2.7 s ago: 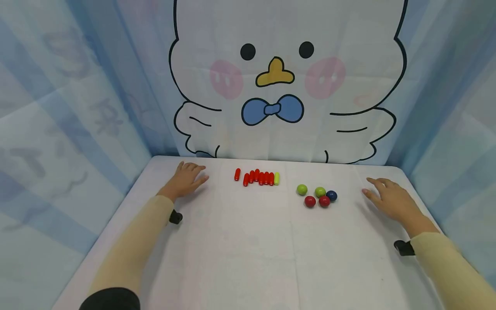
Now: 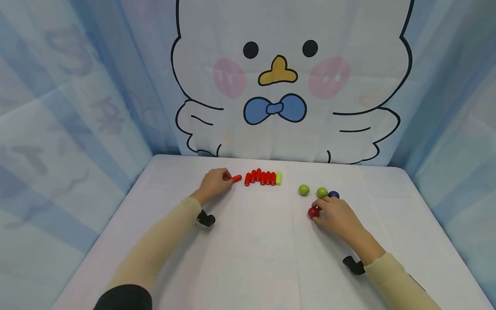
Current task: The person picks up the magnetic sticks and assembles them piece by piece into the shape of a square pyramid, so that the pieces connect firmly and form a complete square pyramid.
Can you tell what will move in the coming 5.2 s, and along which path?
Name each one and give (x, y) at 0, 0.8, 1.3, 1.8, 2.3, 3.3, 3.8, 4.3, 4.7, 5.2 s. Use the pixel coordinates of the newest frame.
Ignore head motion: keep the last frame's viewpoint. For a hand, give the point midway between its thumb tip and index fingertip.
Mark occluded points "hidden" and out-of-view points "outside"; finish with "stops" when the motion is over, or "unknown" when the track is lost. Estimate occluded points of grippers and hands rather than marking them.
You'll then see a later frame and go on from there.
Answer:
red magnetic stick: (236, 179) (234, 191) (245, 200) (255, 208) (266, 215) (275, 218) (278, 219) (277, 219) (278, 220) hidden
red magnetic ball: (314, 213) (311, 218) (308, 219) (304, 219) (301, 219) (293, 218) stops
left hand: (234, 180) (232, 192) (242, 199) (252, 207) (261, 213) (271, 216) (273, 217) (273, 218) (277, 214) (294, 218)
right hand: (315, 213) (312, 219) (308, 219) (305, 219) (302, 219) (294, 219) (292, 219) (299, 217) (304, 205) (307, 190)

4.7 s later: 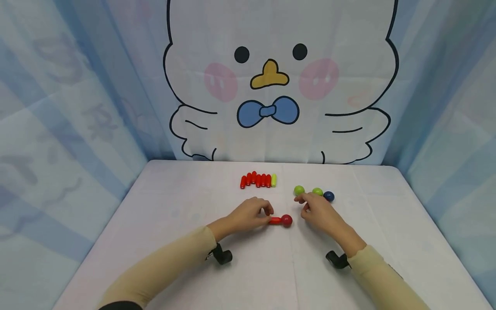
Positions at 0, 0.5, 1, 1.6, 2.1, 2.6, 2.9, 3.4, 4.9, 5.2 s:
red magnetic ball: (287, 220) (286, 221) (285, 221) (281, 212) (273, 212) (267, 213) (266, 213) (266, 213) hidden hidden
green magnetic ball: (299, 190) (299, 190) (299, 190) (299, 192) (298, 198) (296, 206) (296, 211) (294, 215) stops
left hand: (273, 216) (289, 219) (287, 221) (282, 213) (276, 212) (272, 215) (271, 215) (271, 215) (279, 216) (279, 215)
right hand: (299, 206) (301, 191) (299, 189) (300, 192) (298, 198) (295, 206) (296, 211) (294, 215) (290, 195) (283, 184)

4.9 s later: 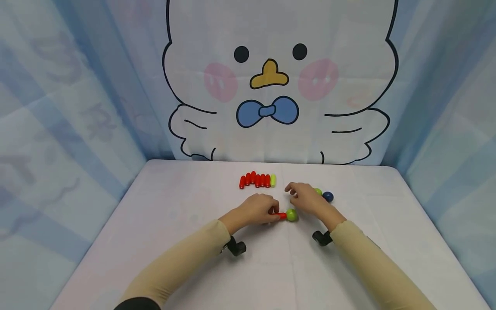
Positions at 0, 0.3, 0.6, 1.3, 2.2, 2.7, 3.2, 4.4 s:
red magnetic stick: (281, 215) (280, 215) (278, 215) (273, 219) stops
green magnetic ball: (291, 215) (290, 214) (288, 213) (278, 209) (276, 208) (273, 207) stops
lime green magnetic stick: (273, 180) (273, 180) (278, 181) (284, 184) (293, 194) (289, 205) (285, 207) (285, 209)
right hand: (289, 195) (282, 184) (280, 183) (287, 184) (296, 195) (293, 207) (289, 208) (299, 191)

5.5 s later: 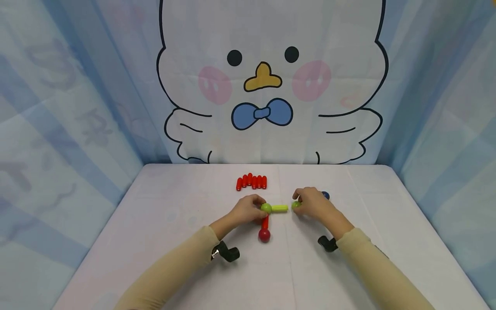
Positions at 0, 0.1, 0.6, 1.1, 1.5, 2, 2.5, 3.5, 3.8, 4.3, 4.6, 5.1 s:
red magnetic ball: (264, 235) (264, 235) (263, 234) (263, 235) (264, 238) (268, 239) (276, 233) (286, 230) stops
green magnetic ball: (266, 208) (266, 209) (265, 209) (265, 208) (263, 209) (258, 212) (251, 216) (257, 226) stops
lime green magnetic stick: (280, 208) (280, 209) (279, 209) (279, 208) (276, 209) (269, 208) (258, 207) (258, 213) stops
green magnetic ball: (297, 206) (295, 206) (292, 208) (292, 208) (289, 207) (280, 203) (264, 197) (258, 201) stops
red magnetic stick: (264, 183) (264, 183) (264, 183) (264, 183) (264, 183) (264, 183) (264, 183) (276, 189) (280, 189) (286, 193) (286, 195) (287, 198)
left hand: (268, 208) (268, 209) (266, 208) (267, 208) (265, 210) (260, 212) (255, 216) (256, 209) (262, 201) (262, 210) stops
right hand: (295, 204) (293, 205) (292, 202) (292, 199) (289, 194) (284, 188) (272, 185) (281, 190) (284, 190) (290, 193) (291, 195) (291, 198)

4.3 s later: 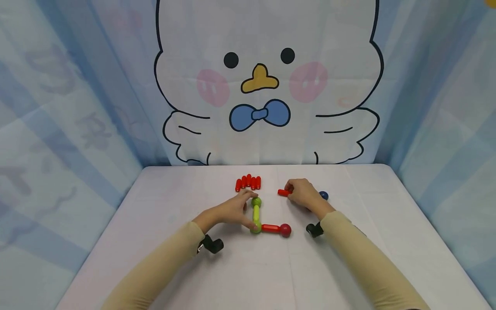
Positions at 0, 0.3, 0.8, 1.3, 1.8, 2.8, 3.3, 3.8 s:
red magnetic stick: (284, 193) (285, 195) (286, 198) (284, 200) (282, 201) (276, 202) (274, 202) (271, 202)
right hand: (288, 193) (289, 195) (290, 198) (288, 200) (287, 201) (281, 203) (278, 202) (276, 202)

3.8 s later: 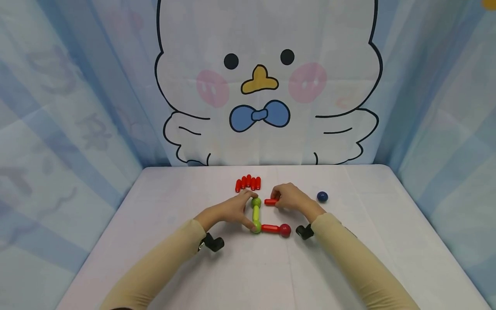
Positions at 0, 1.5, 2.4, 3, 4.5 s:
red magnetic ball: hidden hidden (309, 206) (298, 203) (281, 201)
right hand: (275, 203) (287, 194) (307, 206) (296, 204) (283, 195)

